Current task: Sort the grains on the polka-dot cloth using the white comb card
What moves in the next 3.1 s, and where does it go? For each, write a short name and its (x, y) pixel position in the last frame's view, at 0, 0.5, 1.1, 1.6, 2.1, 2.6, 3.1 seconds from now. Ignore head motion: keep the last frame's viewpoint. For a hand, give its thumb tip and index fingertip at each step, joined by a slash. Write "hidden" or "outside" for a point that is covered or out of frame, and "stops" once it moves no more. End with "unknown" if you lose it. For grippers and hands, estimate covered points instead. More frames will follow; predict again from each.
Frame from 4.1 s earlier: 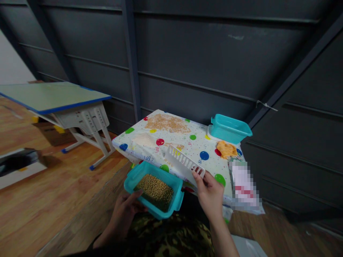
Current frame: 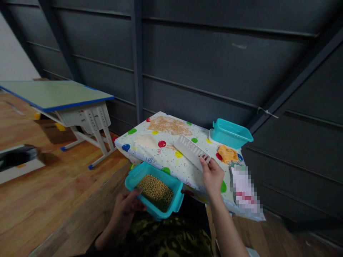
white comb card: (191, 151) (191, 151) (187, 154) (187, 151) (187, 151) (185, 151) (182, 154)
right hand: (201, 155)/(202, 166) (199, 153)/(201, 164) (196, 156)/(202, 169) (197, 154)/(200, 166) (196, 154)/(198, 164) (195, 155)/(197, 164) (191, 157)/(192, 164)

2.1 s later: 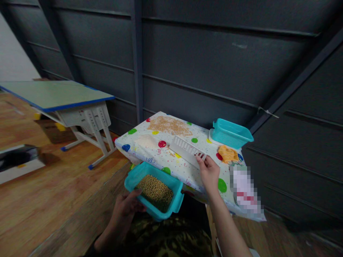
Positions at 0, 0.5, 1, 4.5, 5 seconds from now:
white comb card: (187, 151) (185, 151) (182, 154) (177, 148) (176, 148)
right hand: (196, 154)/(198, 164) (196, 155)/(197, 164) (192, 157)/(193, 164) (185, 147)/(186, 152) (185, 149)/(184, 152)

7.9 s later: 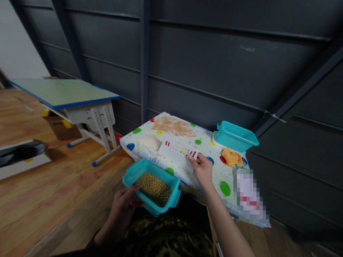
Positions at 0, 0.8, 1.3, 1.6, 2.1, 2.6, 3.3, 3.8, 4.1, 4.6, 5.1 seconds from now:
white comb card: (177, 154) (181, 138) (177, 138) (182, 146) (184, 162) (206, 154) stops
right hand: (186, 154)/(186, 158) (187, 139)/(190, 144) (185, 136)/(190, 142) (190, 146)/(194, 153) (196, 162)/(196, 170) (216, 155)/(216, 163) (214, 157)/(214, 165) (212, 155)/(214, 164) (212, 155)/(213, 163) (213, 155)/(213, 162) (213, 154)/(212, 160)

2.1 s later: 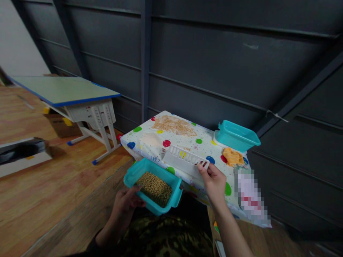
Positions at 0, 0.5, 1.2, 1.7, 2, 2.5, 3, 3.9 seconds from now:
white comb card: (185, 161) (208, 154) stops
right hand: (197, 162)/(197, 169) (217, 155)/(217, 163) (215, 156)/(215, 164) (214, 154)/(215, 163) (213, 154)/(214, 162) (214, 154)/(214, 162) (214, 154)/(214, 159) (214, 153)/(214, 155)

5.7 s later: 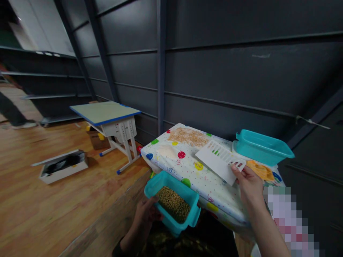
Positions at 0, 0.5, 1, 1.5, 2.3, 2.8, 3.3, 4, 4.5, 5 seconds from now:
white comb card: (220, 161) (217, 161) (215, 163) (211, 165) (209, 167) (208, 171) (204, 177) (229, 165) (221, 151) (212, 147)
left hand: (159, 195)/(155, 205) (158, 195)/(153, 205) (161, 196)/(155, 205) (162, 196)/(156, 204) (162, 196)/(157, 203) (162, 196)/(158, 203) (163, 196)/(159, 204) (159, 197)/(153, 206) (159, 201)/(150, 212) (158, 203)/(150, 217)
right hand: (229, 163)/(230, 163) (226, 161)/(229, 167) (225, 161)/(225, 167) (222, 163)/(223, 169) (220, 165)/(226, 172) (217, 169)/(221, 175) (213, 175)/(211, 176) (235, 164)/(239, 169) (228, 152)/(235, 156) (218, 147)/(225, 149)

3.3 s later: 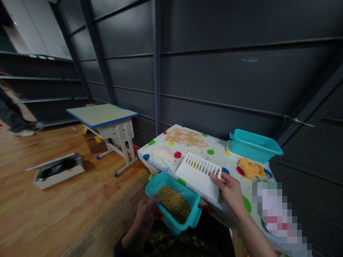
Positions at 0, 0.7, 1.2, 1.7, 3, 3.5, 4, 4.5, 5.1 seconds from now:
white comb card: (199, 176) (223, 163) (216, 150) (207, 146) (195, 143) (185, 148) (189, 148) (188, 157) (183, 143)
teal tub with soybeans: (174, 203) (166, 203) (164, 204) (164, 205) (165, 205) (165, 204) (165, 204) (160, 201) (160, 200)
left hand: (160, 196)/(156, 204) (156, 197)/(150, 206) (156, 201)/(147, 212) (155, 202)/(147, 217) (158, 201)/(148, 217) (156, 199)/(150, 214) (154, 199)/(148, 215) (152, 199)/(144, 212) (152, 197)/(146, 213)
right hand: (207, 172)/(206, 174) (228, 162)/(232, 166) (223, 151)/(229, 155) (213, 146)/(220, 148) (200, 146)/(206, 149) (191, 157)/(191, 160) (195, 157)/(198, 160) (193, 178)/(188, 171) (198, 153)/(192, 152)

